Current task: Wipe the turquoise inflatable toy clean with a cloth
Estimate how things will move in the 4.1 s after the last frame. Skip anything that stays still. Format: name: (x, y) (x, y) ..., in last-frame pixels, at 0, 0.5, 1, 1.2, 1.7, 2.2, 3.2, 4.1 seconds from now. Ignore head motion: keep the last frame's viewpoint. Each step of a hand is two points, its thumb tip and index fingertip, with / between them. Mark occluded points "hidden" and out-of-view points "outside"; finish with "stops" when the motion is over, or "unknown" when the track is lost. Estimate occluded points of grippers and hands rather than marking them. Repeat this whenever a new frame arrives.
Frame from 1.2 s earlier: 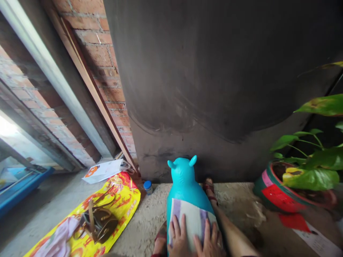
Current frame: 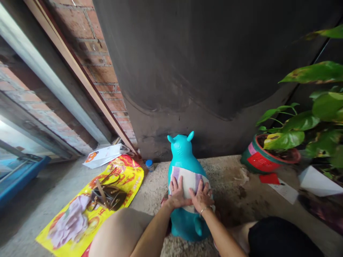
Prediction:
white cloth with purple stripes: (190, 187) (186, 175) (189, 191) (189, 193) (185, 177) (190, 189) (189, 186) (188, 194)
left hand: (195, 204)/(181, 179) (190, 181)/(176, 168) (190, 207)/(177, 185) (185, 204)/(177, 187) (186, 191)/(173, 176) (186, 198)/(179, 186) (189, 193)/(182, 181) (174, 191)/(173, 177)
right hand: (194, 188)/(203, 181) (188, 170)/(194, 161) (192, 197)/(198, 185) (193, 199)/(200, 188) (190, 177)/(194, 169) (196, 180)/(201, 176) (193, 192)/(196, 182) (206, 184)/(203, 175)

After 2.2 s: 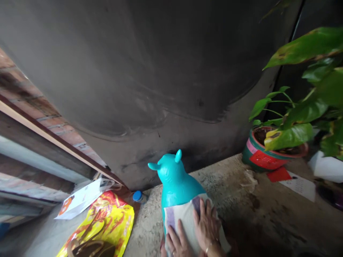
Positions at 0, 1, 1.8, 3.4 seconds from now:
white cloth with purple stripes: (190, 223) (188, 219) (189, 233) (184, 221)
left hand: (188, 238)/(175, 222) (189, 231)/(179, 214) (169, 236)/(166, 212) (175, 228)/(168, 214)
right hand: (195, 210)/(201, 199) (194, 226)/(197, 209) (208, 211)/(203, 197) (195, 211)/(191, 195)

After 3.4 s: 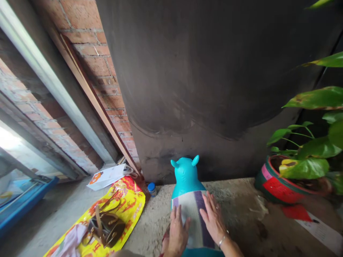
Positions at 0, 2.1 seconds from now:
left hand: (184, 220)/(179, 208) (181, 209)/(175, 205)
right hand: (204, 211)/(202, 198) (190, 234)/(184, 219)

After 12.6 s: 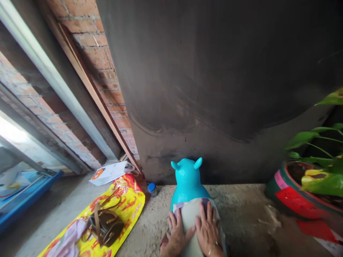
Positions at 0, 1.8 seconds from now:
left hand: (192, 230)/(176, 213) (185, 226)/(180, 214)
right hand: (199, 218)/(201, 205) (192, 243)/(190, 225)

